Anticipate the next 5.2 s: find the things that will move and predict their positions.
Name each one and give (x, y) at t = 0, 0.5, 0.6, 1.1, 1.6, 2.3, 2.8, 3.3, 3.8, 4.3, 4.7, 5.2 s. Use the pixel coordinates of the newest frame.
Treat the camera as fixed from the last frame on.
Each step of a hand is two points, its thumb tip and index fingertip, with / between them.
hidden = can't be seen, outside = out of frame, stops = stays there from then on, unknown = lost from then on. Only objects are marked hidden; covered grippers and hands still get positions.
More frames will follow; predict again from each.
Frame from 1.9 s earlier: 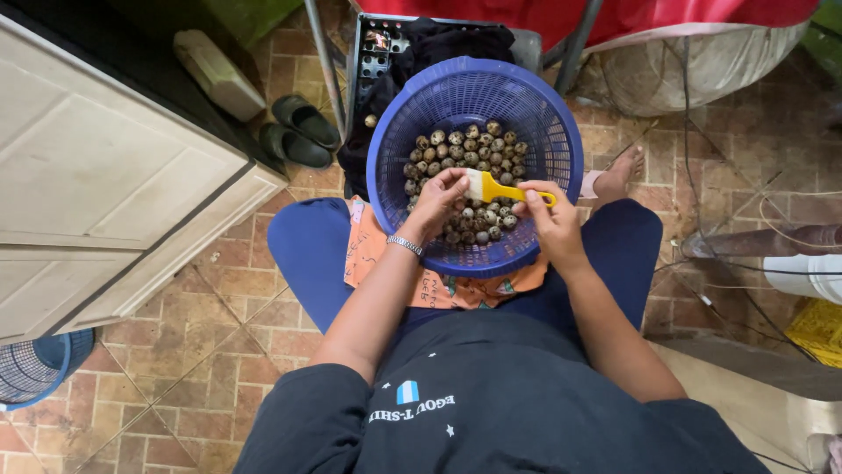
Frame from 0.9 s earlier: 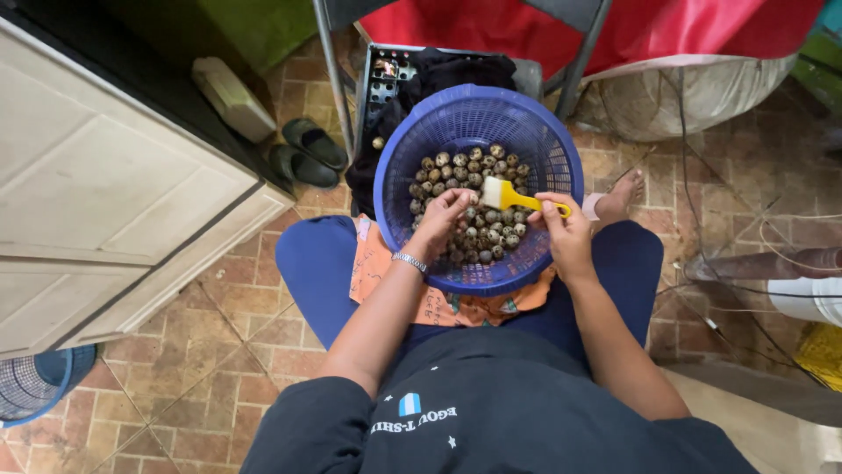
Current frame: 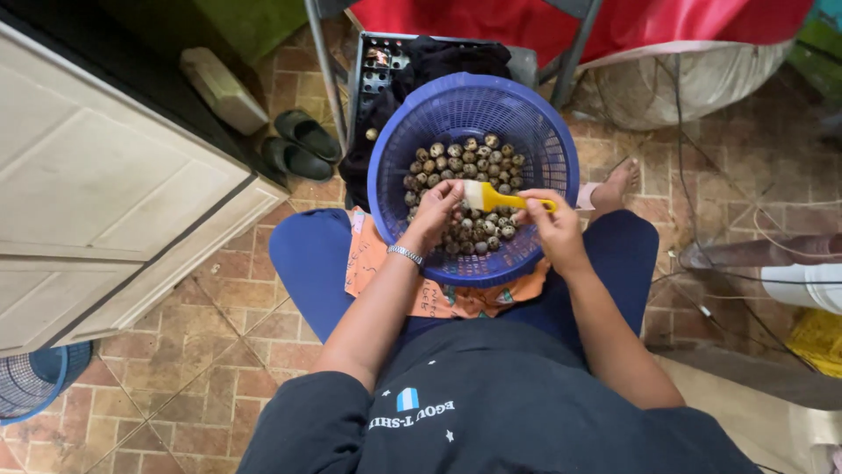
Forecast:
yellow-handled brush: (500, 199) (506, 200) (517, 196) (503, 199) (505, 201) (502, 200) (521, 186) (503, 200) (505, 207) (515, 206) (510, 205) (513, 199)
right hand: (528, 200)/(521, 193) (527, 200)/(520, 192) (543, 197)/(535, 189) (532, 198)/(525, 192) (528, 200)/(520, 194) (526, 198)/(518, 193) (547, 188)/(540, 181) (527, 198)/(519, 191) (535, 203)/(526, 193) (534, 203)/(526, 197) (532, 201)/(524, 194) (540, 196)/(531, 190)

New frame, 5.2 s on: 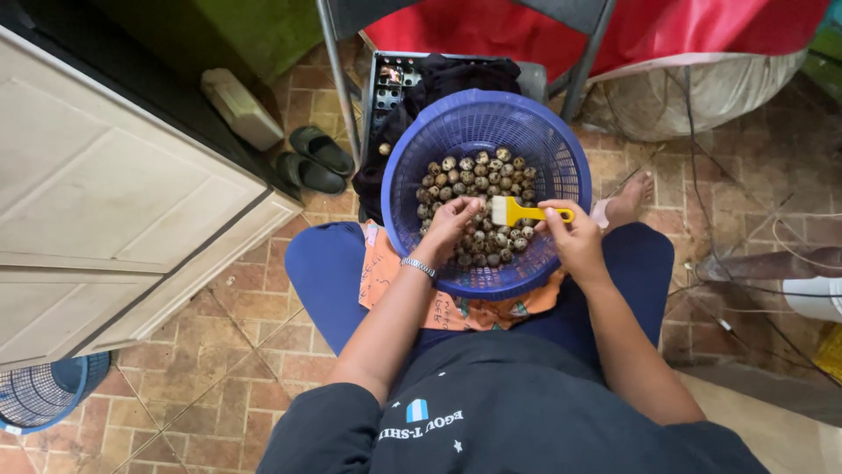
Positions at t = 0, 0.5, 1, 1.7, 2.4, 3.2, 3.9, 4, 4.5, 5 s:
yellow-handled brush: (524, 212) (514, 212) (544, 200) (508, 225) (525, 209) (528, 204) (536, 201) (529, 205) (519, 219) (530, 209)
right hand: (550, 209)/(541, 203) (541, 210)/(532, 203) (570, 201)/(563, 194) (529, 221)/(521, 214) (553, 206)/(544, 199) (557, 203)/(549, 195) (563, 200)/(554, 193) (561, 202)/(551, 194) (547, 212)/(538, 204) (555, 206)/(546, 199)

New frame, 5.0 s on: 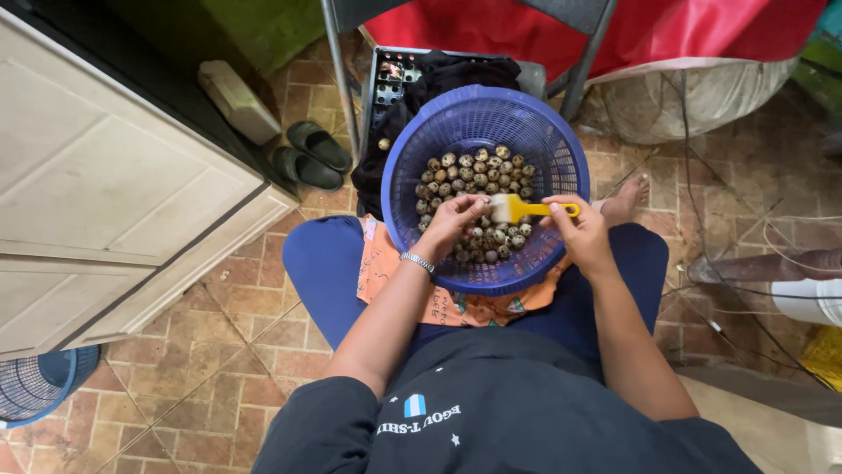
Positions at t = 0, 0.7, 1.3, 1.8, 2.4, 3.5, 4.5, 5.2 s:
left hand: (485, 200)/(488, 198) (485, 203)/(487, 201) (486, 204)/(489, 202) (481, 202)/(483, 198) (481, 202)/(484, 200) (464, 223)/(472, 216) (470, 205)/(471, 203) (463, 223)/(459, 216)
right hand: (553, 206)/(544, 198) (551, 203)/(544, 197) (561, 199)/(554, 193) (553, 202)/(544, 198) (548, 205)/(539, 202) (526, 224)/(526, 215) stops

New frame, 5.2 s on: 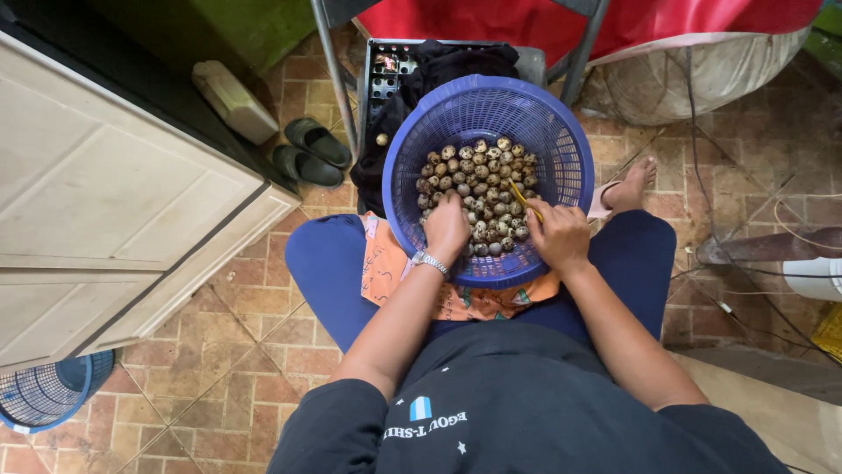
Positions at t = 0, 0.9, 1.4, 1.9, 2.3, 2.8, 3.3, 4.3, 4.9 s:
left hand: (463, 211)/(459, 205) (470, 222)/(463, 219) (476, 227)/(467, 221) (470, 231)/(466, 221) (464, 224)/(467, 211) (462, 225)/(464, 218) (468, 230)/(464, 219) (473, 198)/(460, 201) (486, 224)/(473, 229)

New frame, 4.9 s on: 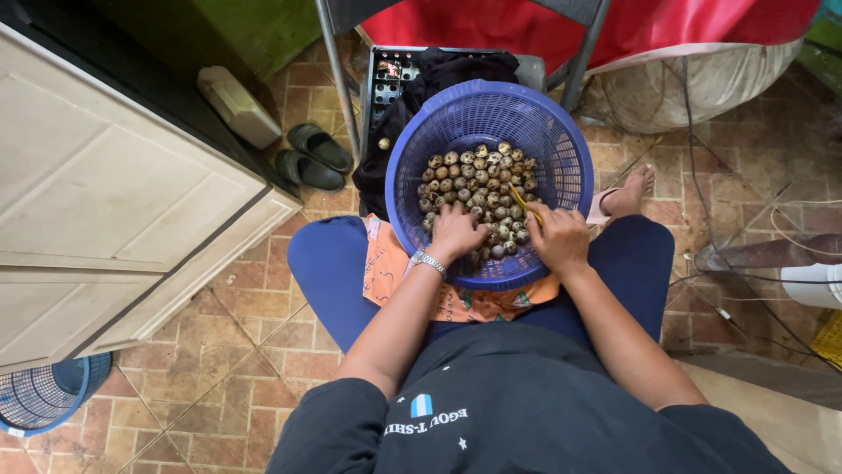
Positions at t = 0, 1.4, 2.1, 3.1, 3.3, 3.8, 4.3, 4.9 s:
yellow-handled brush: (524, 203) (527, 203) (517, 214) (519, 213) (521, 212) (522, 221) (520, 225) (523, 216)
left hand: (488, 227)/(474, 232) (481, 209)/(484, 203) (480, 199)/(486, 202) (492, 205)/(489, 204) (491, 204)/(490, 204) (488, 204)/(487, 206) (485, 210)/(485, 211) (484, 206)/(488, 205)
right hand: (528, 214)/(529, 205) (533, 211)/(532, 199) (546, 197)/(534, 198) stops

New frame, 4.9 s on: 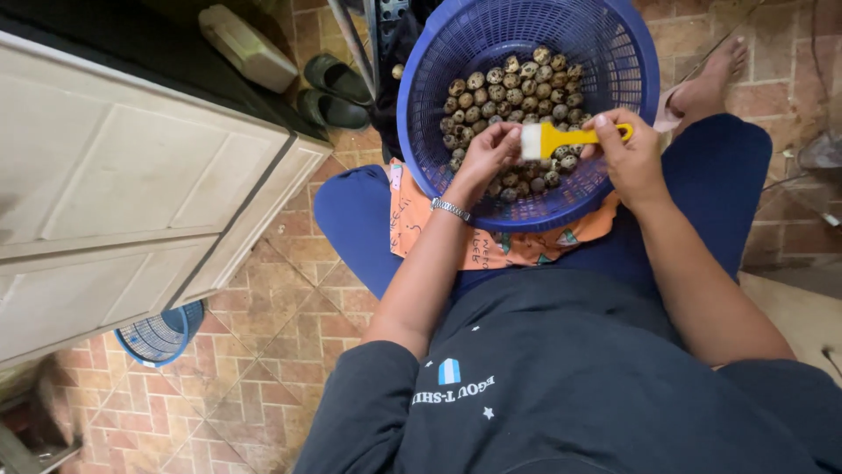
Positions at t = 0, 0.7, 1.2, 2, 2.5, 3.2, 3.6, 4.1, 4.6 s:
yellow-handled brush: (566, 138) (556, 137) (572, 123) (570, 123) (578, 118) (560, 132) (573, 126) stops
left hand: (519, 129)/(525, 126) (520, 123)/(525, 118) (528, 136)/(536, 118) stops
right hand: (598, 115)/(586, 124) (592, 113)/(581, 119) (611, 100)/(597, 106) (600, 105)/(589, 110) (612, 99)/(600, 105) (588, 113)/(580, 119) (596, 111)/(588, 112) (606, 105)/(594, 107) (599, 108)/(590, 113)

